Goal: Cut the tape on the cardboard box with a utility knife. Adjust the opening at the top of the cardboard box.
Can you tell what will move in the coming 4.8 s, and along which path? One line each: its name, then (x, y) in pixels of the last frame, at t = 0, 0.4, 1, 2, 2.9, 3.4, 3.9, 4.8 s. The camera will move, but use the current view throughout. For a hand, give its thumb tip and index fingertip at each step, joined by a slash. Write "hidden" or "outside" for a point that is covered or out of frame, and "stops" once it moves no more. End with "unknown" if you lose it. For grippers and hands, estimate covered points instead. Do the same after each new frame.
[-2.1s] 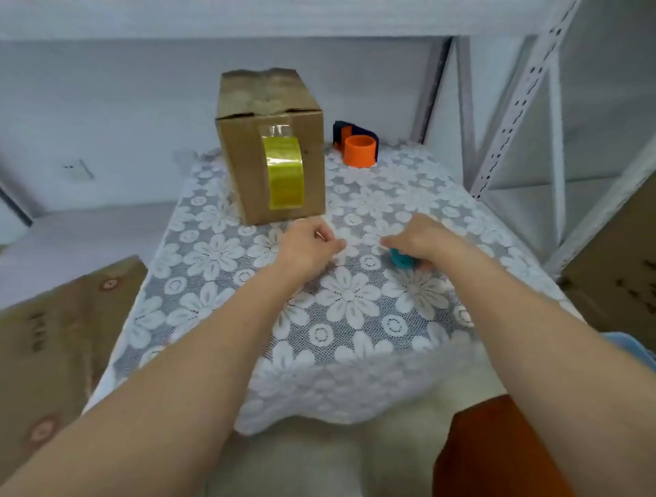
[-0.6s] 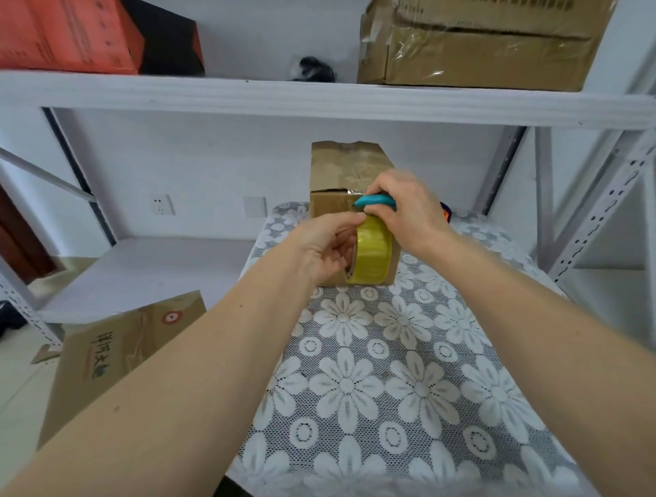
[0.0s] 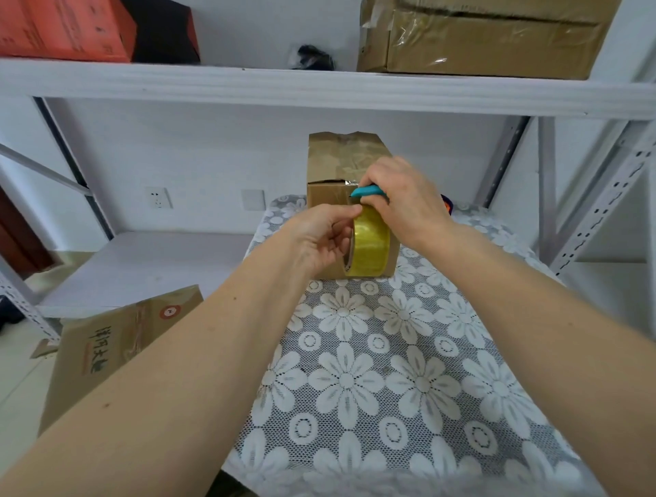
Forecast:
yellow tape roll: (368, 242) (367, 241) (366, 240) (350, 258) (337, 311) stops
small teal utility knife: (370, 192) (365, 191) (377, 190) (404, 207) (392, 317) stops
left hand: (366, 213)/(359, 215) (365, 212)/(360, 210) (365, 210)/(357, 208) (378, 228)/(364, 234) (360, 337)/(344, 341) (335, 256)/(339, 274) (335, 221)/(327, 168) (302, 210)/(327, 173)
right hand: (362, 191)/(365, 189) (359, 187)/(358, 183) (370, 189)/(369, 183) (409, 208)/(406, 190) (388, 289)/(389, 292) (392, 251)/(383, 251) (375, 170)/(389, 146) (337, 190)/(376, 171)

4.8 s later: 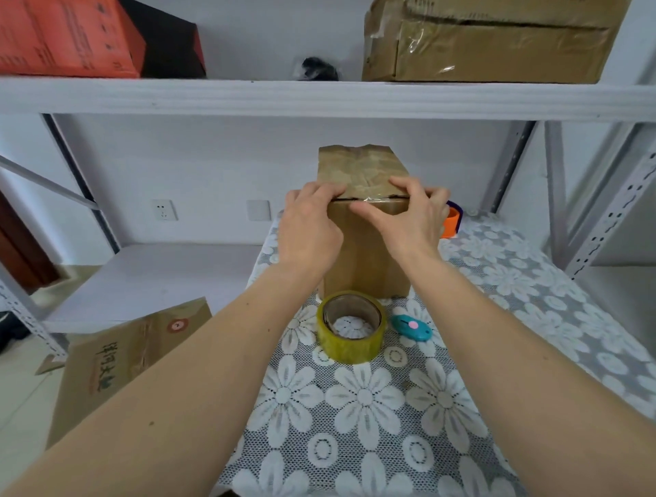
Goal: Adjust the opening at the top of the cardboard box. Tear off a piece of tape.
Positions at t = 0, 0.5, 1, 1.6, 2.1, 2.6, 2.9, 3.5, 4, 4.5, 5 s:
yellow tape roll: (352, 326) (352, 326) (352, 326) (352, 326) (352, 326) (352, 326) (352, 326) (352, 326) (355, 330) (408, 346) (425, 351)
left hand: (315, 220)/(340, 182) (320, 216)/(341, 185) (324, 218)/(337, 193) (337, 224)/(352, 189) (341, 231)/(360, 187) (336, 242)/(355, 195) (337, 242)/(349, 196) (305, 324)/(311, 347) (366, 357)/(358, 342) (432, 380)/(402, 390) (444, 388)/(417, 401)
right hand: (351, 199)/(389, 179) (358, 195)/(392, 176) (361, 212)/(394, 177) (369, 209)/(394, 179) (379, 196)/(394, 182) (381, 213)/(400, 181) (389, 217)/(400, 183) (427, 282)/(420, 272) (414, 341)/(408, 328) (406, 329)/(401, 337) (420, 371)/(411, 352)

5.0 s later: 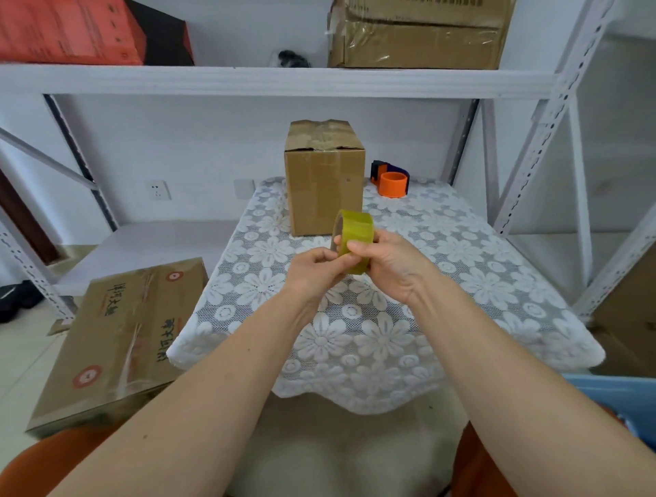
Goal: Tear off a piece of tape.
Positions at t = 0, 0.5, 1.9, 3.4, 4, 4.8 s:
left hand: (361, 258)/(344, 265) (364, 262)/(348, 268) (345, 231)/(345, 241) (341, 235)/(335, 244) (359, 256)/(351, 250) (350, 250)/(346, 245)
right hand: (345, 245)/(340, 235) (350, 215)/(343, 226) (347, 227)/(343, 235) (350, 238)/(345, 224) (365, 218)/(372, 221) (348, 236)/(350, 230)

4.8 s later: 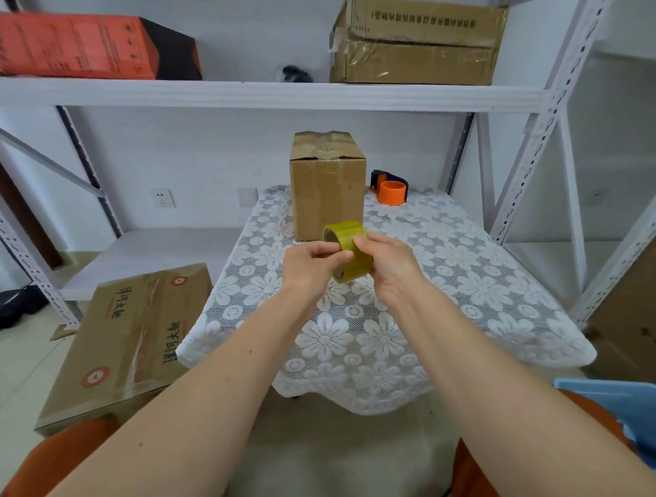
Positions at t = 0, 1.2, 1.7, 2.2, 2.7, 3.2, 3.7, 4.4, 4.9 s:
left hand: (354, 252)/(350, 247) (351, 248)/(352, 242) (348, 247)/(356, 248) (349, 244)/(356, 249) (352, 234)/(343, 248) (345, 239)/(333, 248) (353, 233)/(359, 250) (355, 237)/(360, 241) (355, 233)/(364, 240)
right hand: (351, 240)/(353, 234) (352, 240)/(347, 232) (370, 215)/(357, 238) (372, 211)/(353, 229) (365, 207)/(352, 237) (366, 207)/(364, 243) (375, 206)/(372, 238) (373, 200)/(375, 235) (372, 195)/(374, 232)

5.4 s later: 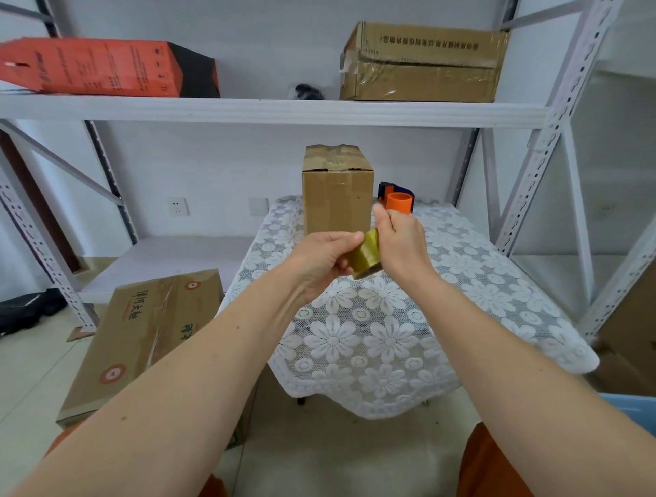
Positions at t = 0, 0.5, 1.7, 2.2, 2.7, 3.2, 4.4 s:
yellow tape roll: (365, 254) (366, 256) (349, 265) (345, 271) (346, 272) (349, 271) (352, 269)
left hand: (363, 238)/(370, 245) (368, 262)/(375, 251) (359, 272)/(357, 257) (358, 279)/(357, 263) (359, 276)/(355, 261) (360, 272)/(358, 260) (376, 266)/(358, 241)
right hand: (377, 202)/(381, 237) (379, 206)/(384, 240) (358, 251)/(356, 245) (361, 254)/(361, 259) (358, 252)/(352, 249) (365, 249)/(362, 254) (368, 237)/(363, 241)

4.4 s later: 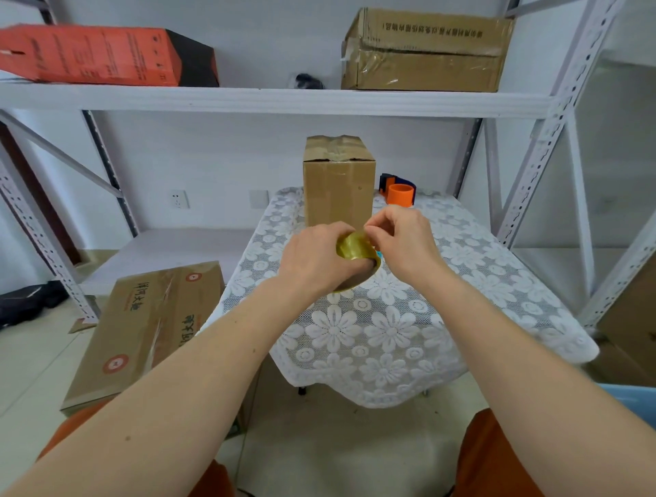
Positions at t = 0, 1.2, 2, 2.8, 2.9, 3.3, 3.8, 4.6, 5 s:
yellow tape roll: (354, 258) (351, 267) (340, 231) (331, 210) (331, 211) (329, 211) (330, 214) (334, 227) (332, 228)
left hand: (378, 255)/(360, 231) (359, 265)/(349, 263) (345, 229)/(343, 237) (349, 227)/(351, 226) (348, 229)/(351, 227) (342, 217)/(349, 225) (338, 214)/(348, 224) (341, 223)/(347, 230) (346, 225)/(347, 227)
right hand: (370, 226)/(365, 231) (364, 246)/(362, 246) (366, 245)/(360, 244) (344, 216)/(354, 224) (343, 218)/(350, 223) (345, 225)/(344, 230) (348, 226)/(346, 232) (355, 235)/(372, 225) (363, 243)/(351, 227)

